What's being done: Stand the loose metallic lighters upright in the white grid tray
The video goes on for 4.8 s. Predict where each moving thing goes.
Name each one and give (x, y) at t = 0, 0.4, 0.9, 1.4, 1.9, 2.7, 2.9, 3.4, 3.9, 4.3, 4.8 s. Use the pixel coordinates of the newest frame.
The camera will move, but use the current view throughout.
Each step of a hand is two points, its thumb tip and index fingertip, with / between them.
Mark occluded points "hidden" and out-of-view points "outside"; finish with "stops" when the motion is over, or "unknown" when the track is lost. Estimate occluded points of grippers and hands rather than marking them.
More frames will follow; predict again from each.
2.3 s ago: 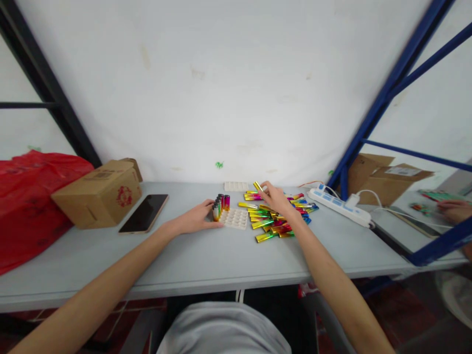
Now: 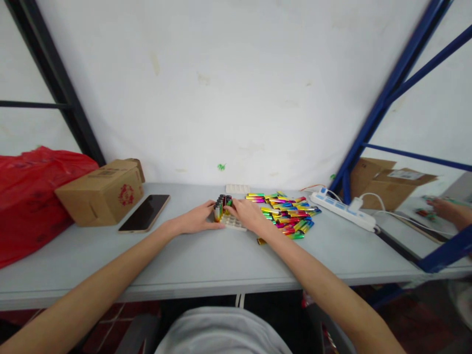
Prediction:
magenta and gold lighter: hidden hidden (260, 199) (255, 190) (250, 198) (239, 203) (235, 211) (228, 208) stops
right hand: (222, 209)/(230, 209) (252, 198)/(253, 201) (258, 204)/(258, 202) (253, 185)/(255, 190) (246, 186)/(250, 204) (235, 197)/(236, 207) (229, 203)/(234, 209) (226, 210)/(231, 210) (264, 200)/(263, 192) (256, 203)/(253, 198) (254, 208)/(254, 205)

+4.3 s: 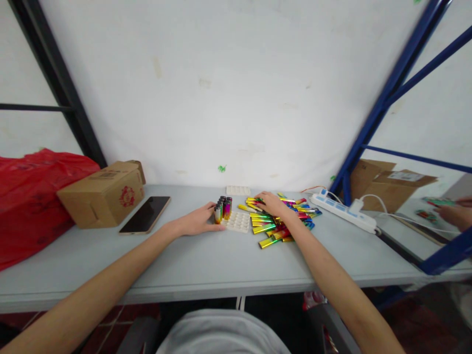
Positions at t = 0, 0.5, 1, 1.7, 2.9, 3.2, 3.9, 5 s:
red and gold lighter: hidden (258, 205) (254, 192) (249, 198) (238, 214) (229, 215) stops
silver and gold lighter: hidden hidden hidden hidden hidden hidden (245, 209) (253, 194)
right hand: (257, 205)/(254, 200) (255, 210)/(255, 207) (254, 191)/(255, 195) (244, 193)/(245, 200) (232, 205)/(242, 216) (225, 210)/(234, 219) (245, 211)/(247, 210) (255, 185)/(256, 191)

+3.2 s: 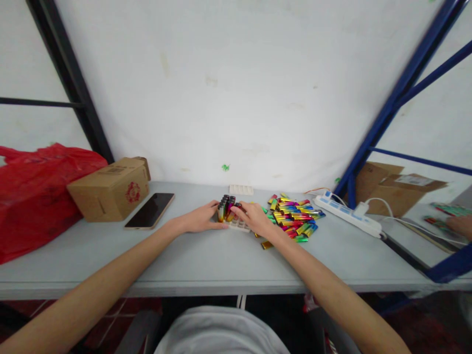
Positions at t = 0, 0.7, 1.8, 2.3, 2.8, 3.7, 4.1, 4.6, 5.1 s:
white grid tray: (237, 222) (237, 222) (241, 213) (240, 214) (240, 214) (240, 216) stops
silver and gold lighter: hidden (247, 208) (258, 193) (257, 198) (251, 201) (236, 212) (226, 215) stops
green and gold lighter: hidden hidden hidden hidden hidden hidden hidden (263, 222) (257, 199)
right hand: (228, 209)/(237, 217) (247, 210)/(250, 209) (259, 184)/(259, 190) (248, 191)/(258, 205) (244, 196)/(249, 206) (231, 215)/(238, 213) (238, 206)/(245, 215) (260, 237)/(255, 232) (256, 192)/(260, 194)

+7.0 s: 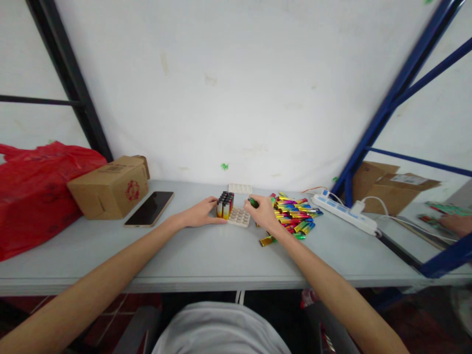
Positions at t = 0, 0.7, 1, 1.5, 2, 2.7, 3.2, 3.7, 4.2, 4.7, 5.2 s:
green and gold lighter: (254, 203) (242, 207) (241, 208) (238, 207) (238, 207) (238, 207) (238, 207) (238, 207) (238, 207) hidden hidden
silver and gold lighter: hidden hidden hidden hidden (259, 205) (258, 192) (259, 198) (254, 200) (242, 209) (236, 209) (236, 209)
right hand: (245, 203)/(254, 210) (239, 200)/(249, 210) (235, 202)/(245, 212) (242, 201)/(242, 204) (252, 208)/(254, 205) (258, 186)/(260, 187) (255, 184)/(259, 202) (252, 187)/(248, 201) (239, 203)/(244, 204) (230, 210)/(241, 212) (260, 207)/(260, 202)

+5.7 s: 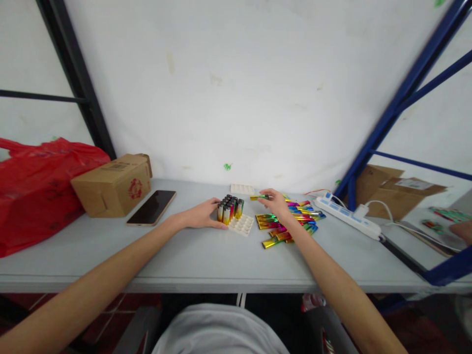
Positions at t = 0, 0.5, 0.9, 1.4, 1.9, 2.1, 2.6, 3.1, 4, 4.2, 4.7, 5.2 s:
green and gold lighter: (260, 198) (262, 195) (261, 199) (256, 201) (239, 212) (237, 212) (237, 212) (237, 212) (237, 212) (237, 212) (237, 212) hidden
magenta and gold lighter: hidden hidden hidden hidden hidden hidden hidden (272, 218) (254, 201) (258, 205) (253, 202) (238, 217)
right hand: (257, 198)/(259, 194) (258, 187)/(258, 196) (253, 195)/(261, 207) (248, 197)/(248, 204) (236, 213)/(239, 211) (235, 212)/(242, 214) (257, 196)/(258, 206) (271, 229)/(269, 226) (249, 196)/(250, 206) (245, 200)/(256, 213) (245, 201)/(248, 209) (235, 213)/(243, 219)

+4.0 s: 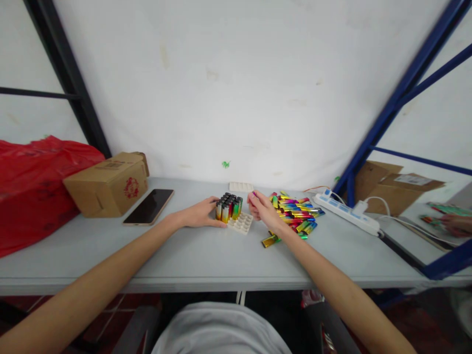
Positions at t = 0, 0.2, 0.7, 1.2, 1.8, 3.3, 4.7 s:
magenta and gold lighter: (253, 199) (257, 203) (251, 200) (237, 215) stops
red and gold lighter: hidden hidden hidden hidden hidden (274, 206) (255, 205)
right hand: (248, 194)/(249, 204) (244, 198)/(255, 211) (244, 199)/(246, 207) (233, 211)/(242, 217) (234, 212)/(241, 211) (278, 197)/(275, 195) (244, 202)/(252, 212)

